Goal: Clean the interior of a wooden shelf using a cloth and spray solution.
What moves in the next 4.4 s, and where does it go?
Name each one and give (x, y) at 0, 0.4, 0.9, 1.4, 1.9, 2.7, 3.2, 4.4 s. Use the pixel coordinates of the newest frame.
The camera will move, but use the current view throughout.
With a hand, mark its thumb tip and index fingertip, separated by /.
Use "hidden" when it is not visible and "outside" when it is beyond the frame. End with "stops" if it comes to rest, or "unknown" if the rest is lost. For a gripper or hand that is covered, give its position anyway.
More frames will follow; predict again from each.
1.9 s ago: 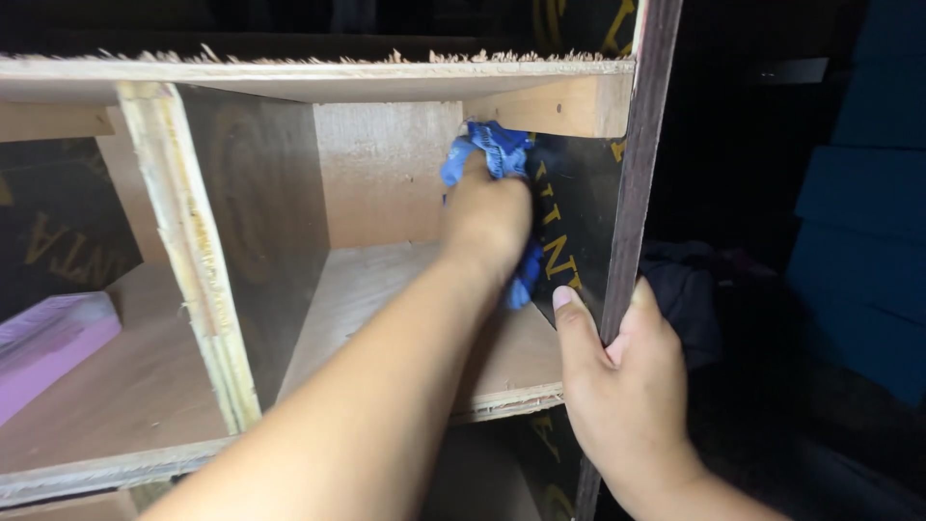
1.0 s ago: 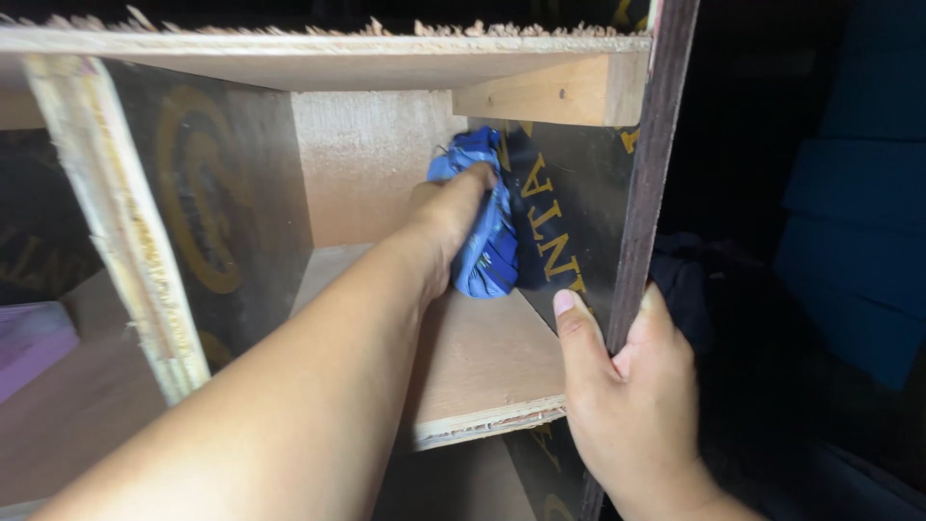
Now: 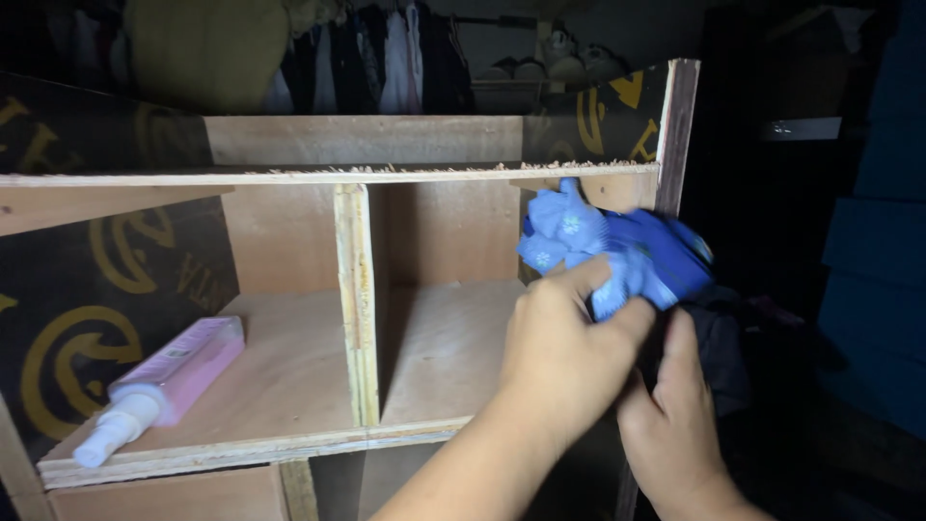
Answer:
blue floral cloth: (619, 253) (627, 293) (663, 322) (484, 401) (444, 382) (460, 336) (455, 334) (476, 347)
left hand: (637, 300)/(626, 266) (596, 332)/(633, 302) (565, 331)/(593, 296) (449, 388)/(482, 368) (347, 352)/(266, 253) (374, 376)/(322, 269) (371, 378)/(326, 276) (369, 358)/(319, 267)
right hand: (618, 350)/(652, 292) (604, 425)/(658, 359) (677, 371)/(715, 349) (494, 336)/(487, 308) (407, 398)/(419, 296) (443, 330)/(440, 307) (441, 329)/(434, 304) (426, 312)/(431, 294)

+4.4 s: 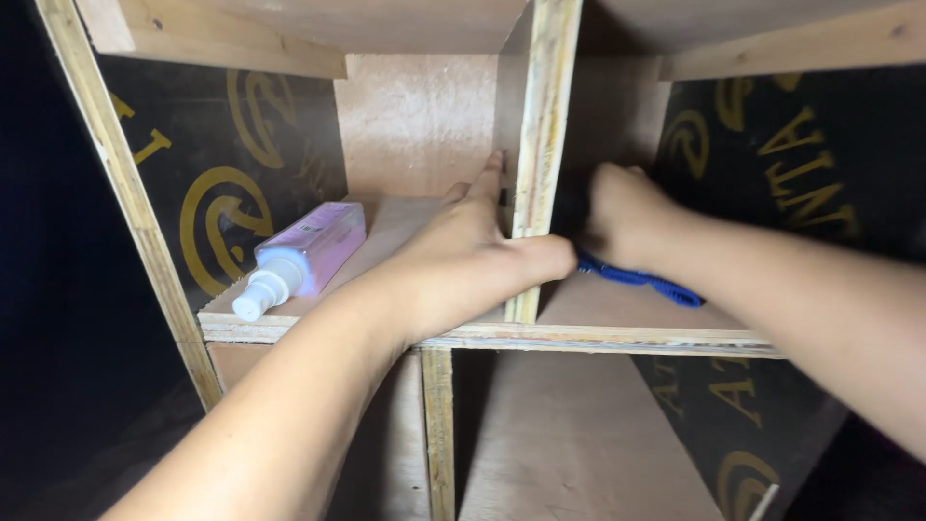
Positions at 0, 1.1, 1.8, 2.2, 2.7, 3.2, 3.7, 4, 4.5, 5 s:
blue floral cloth: (622, 275) (684, 338) (721, 367) (676, 347) (484, 342) (610, 313) (695, 333) (743, 382) (719, 435) (722, 470)
pink spray bottle: (304, 255) (304, 255) (304, 255) (304, 255) (351, 252) (407, 249) (475, 272) (624, 259) (585, 289) (544, 377)
left hand: (563, 256)/(481, 159) (601, 244)/(504, 166) (576, 243)/(489, 165) (487, 171)/(494, 190) (349, 260)/(350, 224) (404, 242)/(373, 235) (456, 242)/(455, 226) (553, 276)/(639, 188) (670, 263)/(587, 187) (602, 230)/(523, 113)
right hand: (569, 231)/(572, 212) (611, 284)/(583, 267) (660, 331)/(598, 291) (642, 284)/(603, 240) (490, 302)/(473, 208) (624, 273)/(609, 221) (726, 262)/(701, 224) (776, 278)/(735, 241) (756, 268)/(686, 324) (734, 298)/(647, 361)

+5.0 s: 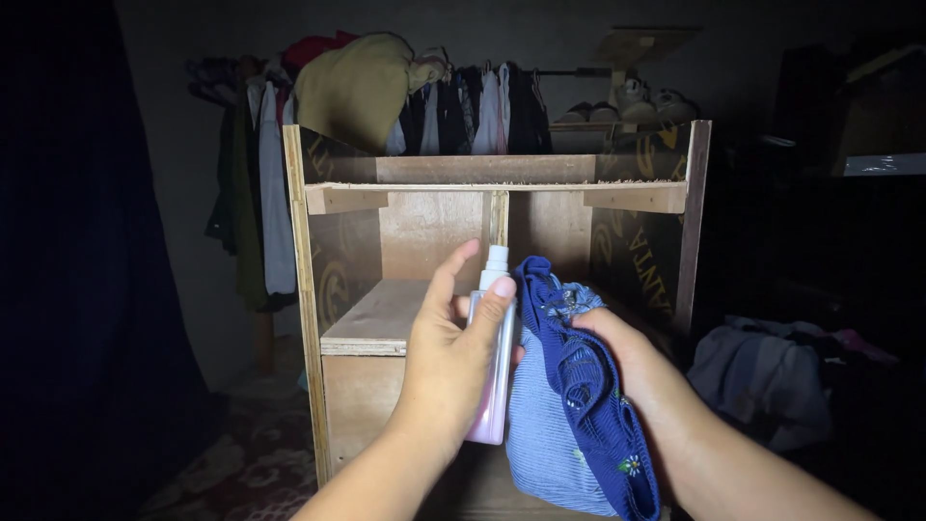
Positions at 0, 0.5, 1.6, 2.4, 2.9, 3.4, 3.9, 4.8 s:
blue floral cloth: (576, 398) (570, 410) (575, 387) (629, 395) (642, 370) (633, 342) (539, 328) (401, 276)
pink spray bottle: (491, 352) (507, 370) (498, 387) (652, 292) (599, 309) (550, 288) (553, 296) (558, 309)
left hand: (504, 285)/(480, 239) (529, 293)/(519, 253) (536, 315)/(526, 272) (615, 320)/(678, 277) (584, 327)/(615, 306) (585, 337)/(594, 317) (509, 337)/(510, 324) (394, 280)/(398, 277)
right hand: (575, 317)/(542, 349) (564, 320)/(541, 345) (597, 315)/(563, 336) (650, 308)/(625, 322) (671, 301)/(650, 318) (648, 294)/(638, 292) (550, 303)/(549, 289) (398, 272)/(420, 235)

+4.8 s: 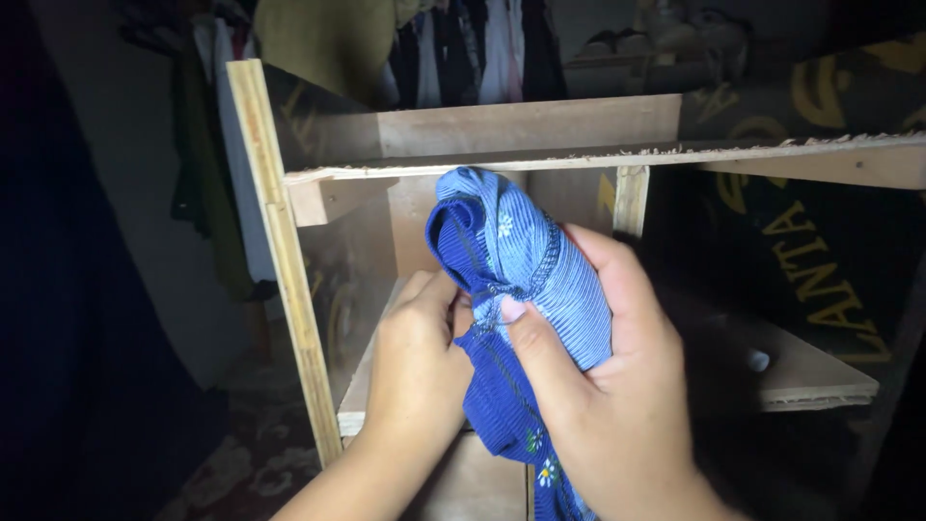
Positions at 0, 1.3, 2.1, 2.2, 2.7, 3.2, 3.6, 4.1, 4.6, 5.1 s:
blue floral cloth: (514, 311) (530, 342) (500, 314) (502, 314) (401, 342) (388, 352) (423, 327) (409, 342) (396, 344) (403, 292)
left hand: (469, 301)/(473, 294) (274, 313)/(308, 289) (293, 250)/(336, 235) (291, 252)/(331, 228) (283, 253)/(342, 227) (289, 268)/(335, 223) (294, 270)/(331, 226) (290, 271)/(341, 245) (282, 266)/(352, 247) (292, 274)/(352, 240)
right hand: (511, 306)/(537, 239) (524, 284)/(534, 259) (514, 237)/(513, 236) (517, 234)/(511, 240) (434, 247)/(415, 251) (368, 255)/(361, 233) (391, 270)/(394, 227) (411, 333)/(385, 265) (387, 319)/(378, 243) (398, 251)/(399, 196)

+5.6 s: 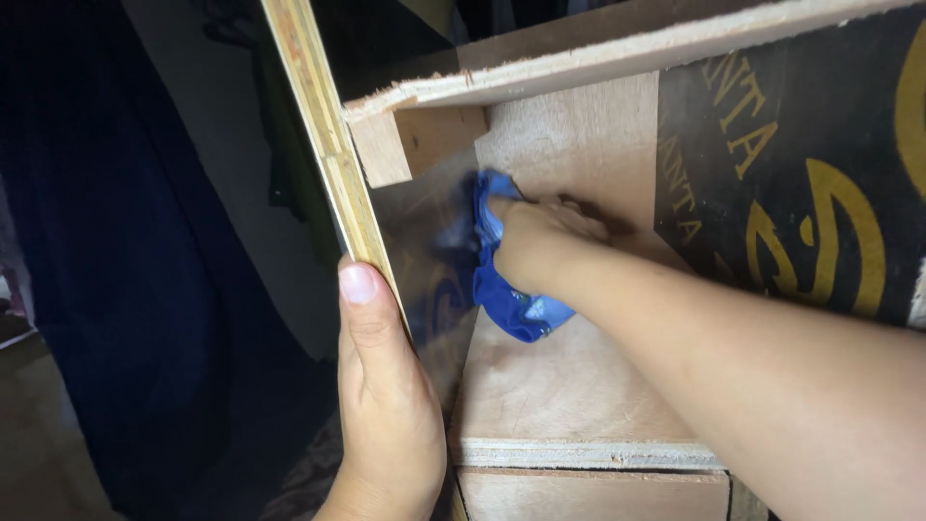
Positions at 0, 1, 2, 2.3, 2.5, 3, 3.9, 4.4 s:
blue floral cloth: (503, 275) (583, 326) (477, 321) (473, 371) (469, 367) (491, 286) (545, 283) (525, 318)
left hand: (349, 274)/(418, 209) (347, 271)/(414, 232) (335, 282)/(408, 236) (347, 273)/(424, 261) (344, 274)/(423, 261) (346, 287)/(417, 244) (345, 286)/(397, 224) (446, 282)/(404, 246)
right hand: (516, 250)/(493, 198) (553, 230)/(509, 229) (449, 238)/(432, 207) (425, 283)/(418, 239) (421, 279)/(410, 246) (468, 212)/(449, 192) (539, 243)/(502, 233) (543, 295)/(495, 293)

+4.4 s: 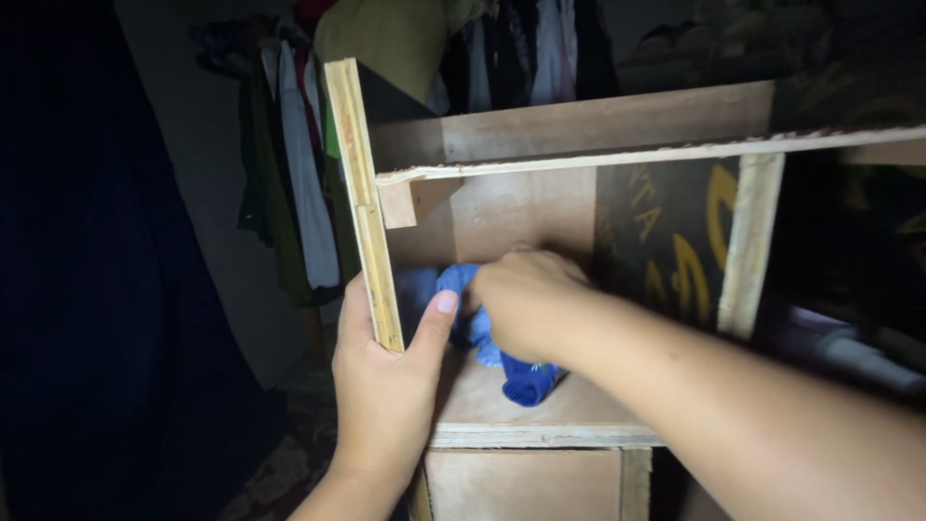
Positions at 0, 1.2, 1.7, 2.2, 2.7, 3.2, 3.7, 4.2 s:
blue floral cloth: (495, 336) (556, 297) (516, 342) (511, 323) (513, 304) (520, 283) (516, 283) (505, 313)
left hand: (440, 298)/(402, 268) (448, 386)/(431, 330) (452, 371)/(426, 322) (454, 370)/(423, 315) (453, 367)/(422, 311) (457, 360)/(419, 302) (458, 362)/(412, 306) (453, 370)/(414, 315)
right hand: (510, 316)/(469, 314) (548, 278)/(549, 231) (508, 353)/(513, 306) (505, 339)/(510, 294) (512, 320)/(515, 272) (517, 297)/(521, 258) (523, 300)/(521, 267) (519, 331)/(509, 296)

